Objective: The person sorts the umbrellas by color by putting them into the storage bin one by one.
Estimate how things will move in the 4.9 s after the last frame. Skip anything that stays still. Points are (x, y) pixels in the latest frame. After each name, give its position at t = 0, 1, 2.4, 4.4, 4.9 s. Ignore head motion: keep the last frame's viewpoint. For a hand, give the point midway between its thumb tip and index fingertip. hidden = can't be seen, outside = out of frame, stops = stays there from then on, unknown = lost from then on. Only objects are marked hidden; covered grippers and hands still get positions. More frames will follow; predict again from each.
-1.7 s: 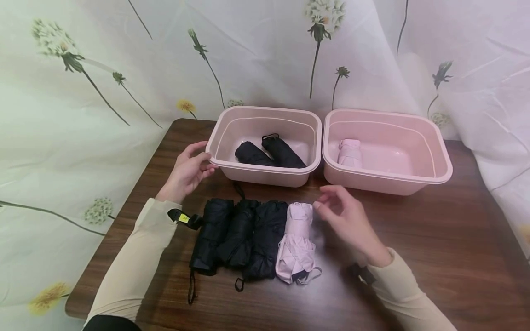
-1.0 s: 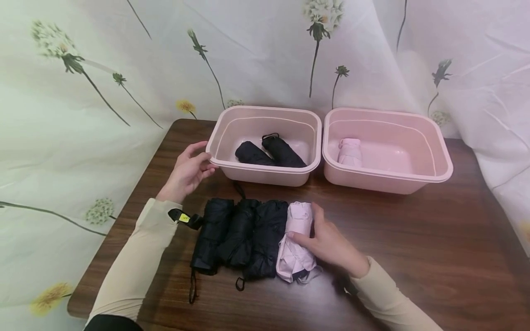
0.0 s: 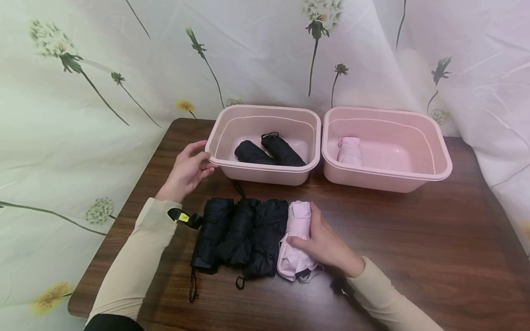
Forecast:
pink folded umbrella: (297, 241) (303, 242) (336, 210) hidden (453, 136)
right hand: (290, 219) (298, 221) (331, 198) unknown

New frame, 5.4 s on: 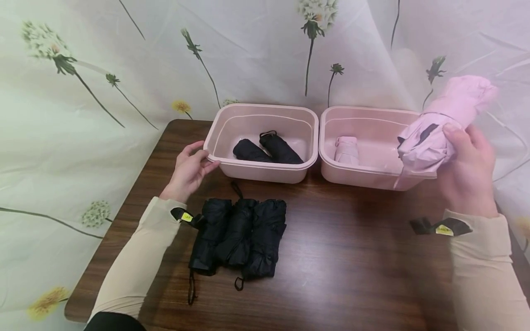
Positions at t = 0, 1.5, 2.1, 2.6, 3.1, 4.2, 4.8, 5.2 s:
pink folded umbrella: (446, 125) (402, 136) (382, 148) (376, 153) stops
right hand: (435, 119) (395, 128) (389, 135) (388, 132) (375, 129) (268, 204) (253, 209) (252, 213)

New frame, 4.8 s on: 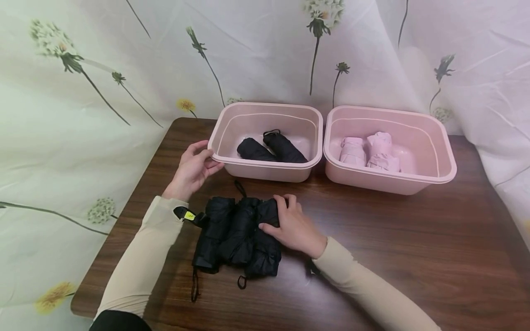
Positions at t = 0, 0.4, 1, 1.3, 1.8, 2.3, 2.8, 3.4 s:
black folded umbrella: (267, 236) (267, 237) (276, 239) (283, 240) (297, 240) (298, 240) (298, 239) (306, 233)
right hand: (256, 209) (255, 212) (258, 214) (271, 212) (285, 215) (281, 220) (282, 220) (289, 212)

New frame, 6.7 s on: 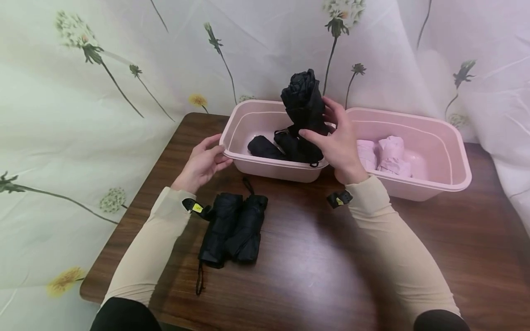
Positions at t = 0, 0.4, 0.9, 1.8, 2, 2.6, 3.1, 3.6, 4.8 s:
black folded umbrella: (306, 115) (300, 120) (279, 147) (270, 150) stops
black folded umbrella: (248, 229) (248, 229) (248, 229) (248, 229) (248, 229) (248, 229) (247, 229) (251, 231) (295, 231)
right hand: (300, 114) (296, 118) (294, 121) (284, 132) (275, 144) (252, 194) (242, 207) (242, 212) (283, 228)

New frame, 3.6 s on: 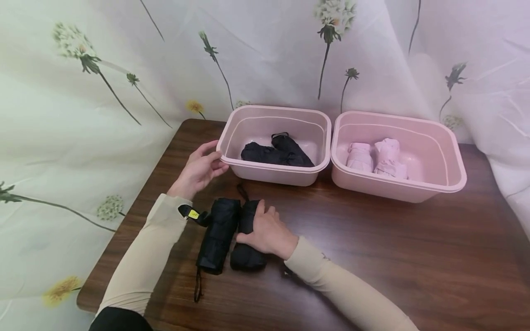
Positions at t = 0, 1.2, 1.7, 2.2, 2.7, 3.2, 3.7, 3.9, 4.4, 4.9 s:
black folded umbrella: (249, 235) (293, 235) (295, 236) (295, 234) (301, 222) (304, 200) (319, 171) (326, 157) (331, 129) (319, 121)
right hand: (240, 217) (281, 232) (284, 233) (285, 230) (291, 216) (298, 196) (310, 170) (316, 156) (320, 129) (310, 121)

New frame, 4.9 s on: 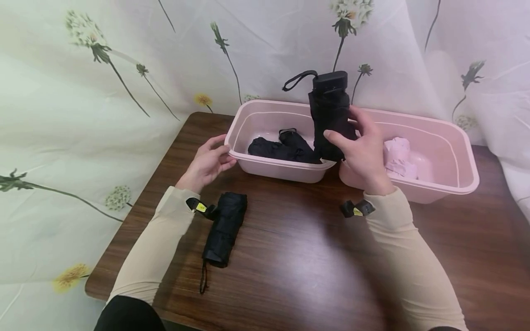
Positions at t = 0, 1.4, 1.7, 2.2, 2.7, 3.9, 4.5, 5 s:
black folded umbrella: (331, 118) (298, 130) (298, 134) (296, 130) stops
black folded umbrella: (225, 229) (225, 229) (225, 229) (225, 229) (225, 229) (224, 229) (239, 238) (265, 242)
right hand: (322, 117) (297, 131) (301, 125) (302, 132) (263, 165) (219, 226) (233, 225) (262, 230)

